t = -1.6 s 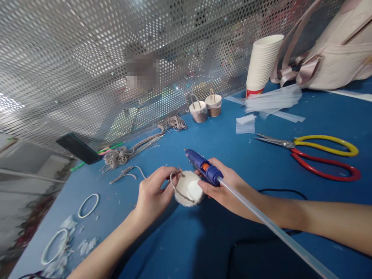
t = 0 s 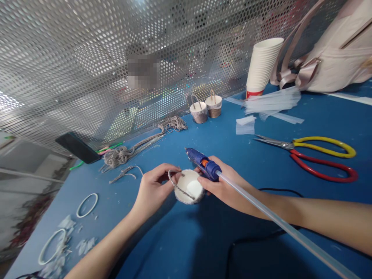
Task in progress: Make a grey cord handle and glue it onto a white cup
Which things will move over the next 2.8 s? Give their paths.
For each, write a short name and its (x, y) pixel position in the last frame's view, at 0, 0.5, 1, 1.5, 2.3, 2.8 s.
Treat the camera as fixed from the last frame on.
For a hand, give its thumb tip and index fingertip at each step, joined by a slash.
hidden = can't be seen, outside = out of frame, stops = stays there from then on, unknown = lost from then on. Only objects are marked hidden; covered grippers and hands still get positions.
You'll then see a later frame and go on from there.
blue hot glue gun: (205, 164) (199, 157) (211, 154) (212, 160) (223, 132) (218, 137)
white cup with grey cord handle: (188, 187) (190, 187) (188, 187) (184, 184) (180, 186) (181, 185)
left hand: (180, 174)/(181, 175) (175, 178)/(178, 180) (171, 181)/(175, 183) (167, 180)/(172, 183) (165, 183)/(168, 188) (166, 183)/(168, 188)
right hand: (199, 179)/(198, 173) (194, 172)/(192, 169) (222, 159)/(214, 154) (223, 163)/(217, 159) (230, 143)/(226, 141) (232, 145)/(232, 140)

